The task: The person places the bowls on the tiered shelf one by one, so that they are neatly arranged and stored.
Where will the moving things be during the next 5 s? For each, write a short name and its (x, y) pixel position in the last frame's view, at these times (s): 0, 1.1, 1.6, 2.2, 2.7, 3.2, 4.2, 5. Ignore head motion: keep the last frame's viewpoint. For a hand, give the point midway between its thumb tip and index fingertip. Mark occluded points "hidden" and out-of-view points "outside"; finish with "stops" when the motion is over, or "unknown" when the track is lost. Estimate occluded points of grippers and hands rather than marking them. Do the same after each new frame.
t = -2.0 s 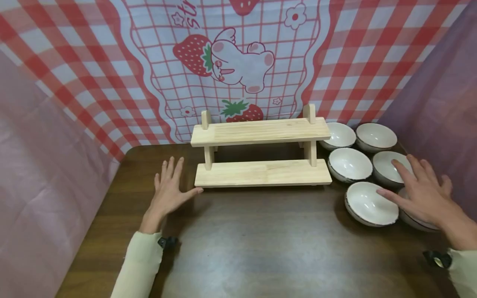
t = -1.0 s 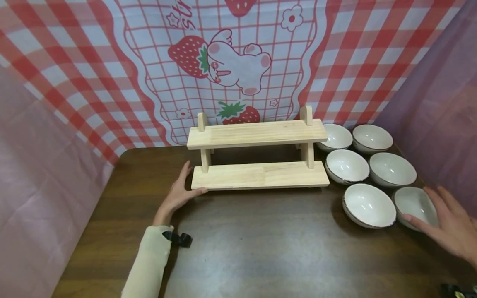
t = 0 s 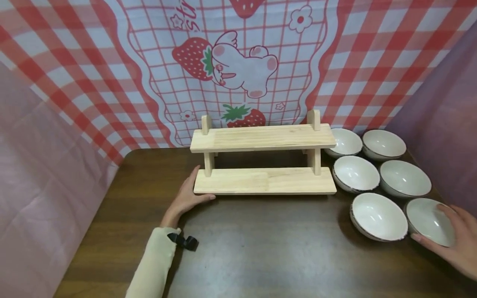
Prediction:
white bowl with dark rim: (434, 223) (438, 221) (433, 208) (416, 193) (389, 178) (361, 164) (317, 147) (277, 141)
right hand: (429, 214) (436, 210) (433, 201) (416, 186) (389, 173) (361, 160) (318, 145) (279, 138)

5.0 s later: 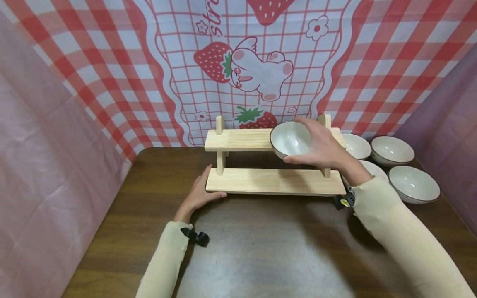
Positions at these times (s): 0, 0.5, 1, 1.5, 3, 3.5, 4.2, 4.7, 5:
white bowl with dark rim: (292, 141) (273, 134) (258, 130) (243, 128) (229, 127) stops
right hand: (292, 139) (273, 131) (259, 127) (244, 125) (230, 123) (230, 122) (235, 121) (249, 121) (259, 125)

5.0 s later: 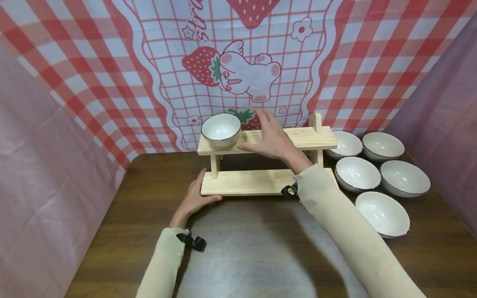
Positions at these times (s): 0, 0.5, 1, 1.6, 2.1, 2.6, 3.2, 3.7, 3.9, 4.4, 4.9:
right hand: (249, 127) (265, 133) (285, 139) (316, 153) (336, 165) (353, 177) (365, 191) (370, 203) (371, 206) (372, 207) (375, 206)

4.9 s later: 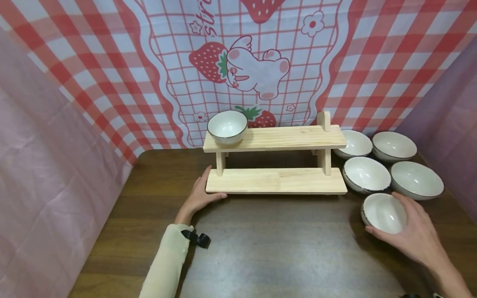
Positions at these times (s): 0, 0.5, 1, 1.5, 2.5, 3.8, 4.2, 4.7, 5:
white bowl with dark rim: (388, 216) (384, 213) (377, 206) (363, 192) (339, 167) (310, 142) (298, 135) (286, 130) (281, 128)
right hand: (384, 208) (381, 205) (374, 197) (361, 186) (337, 161) (308, 137) (298, 130) (285, 125) (280, 122)

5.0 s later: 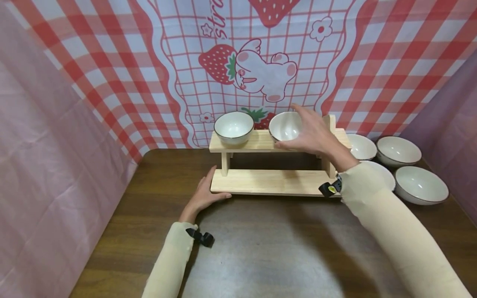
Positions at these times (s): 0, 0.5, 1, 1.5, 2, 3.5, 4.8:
white bowl with dark rim: (288, 129) (281, 127) (278, 125) stops
right hand: (287, 124) (280, 122) (276, 120) (273, 120) (272, 119) (286, 118) (355, 134)

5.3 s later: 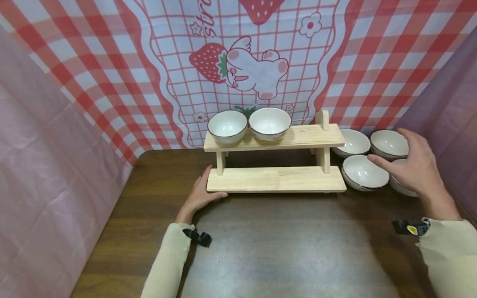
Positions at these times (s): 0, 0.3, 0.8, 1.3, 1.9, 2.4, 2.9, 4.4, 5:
white bowl with dark rim: (410, 180) (410, 180) (410, 180) (410, 180) (410, 180) (412, 177) (412, 177) (409, 156) (394, 147)
right hand: (388, 142) (405, 151) (420, 159) (421, 167) (416, 173) (412, 174) (415, 173) (409, 156) (394, 144)

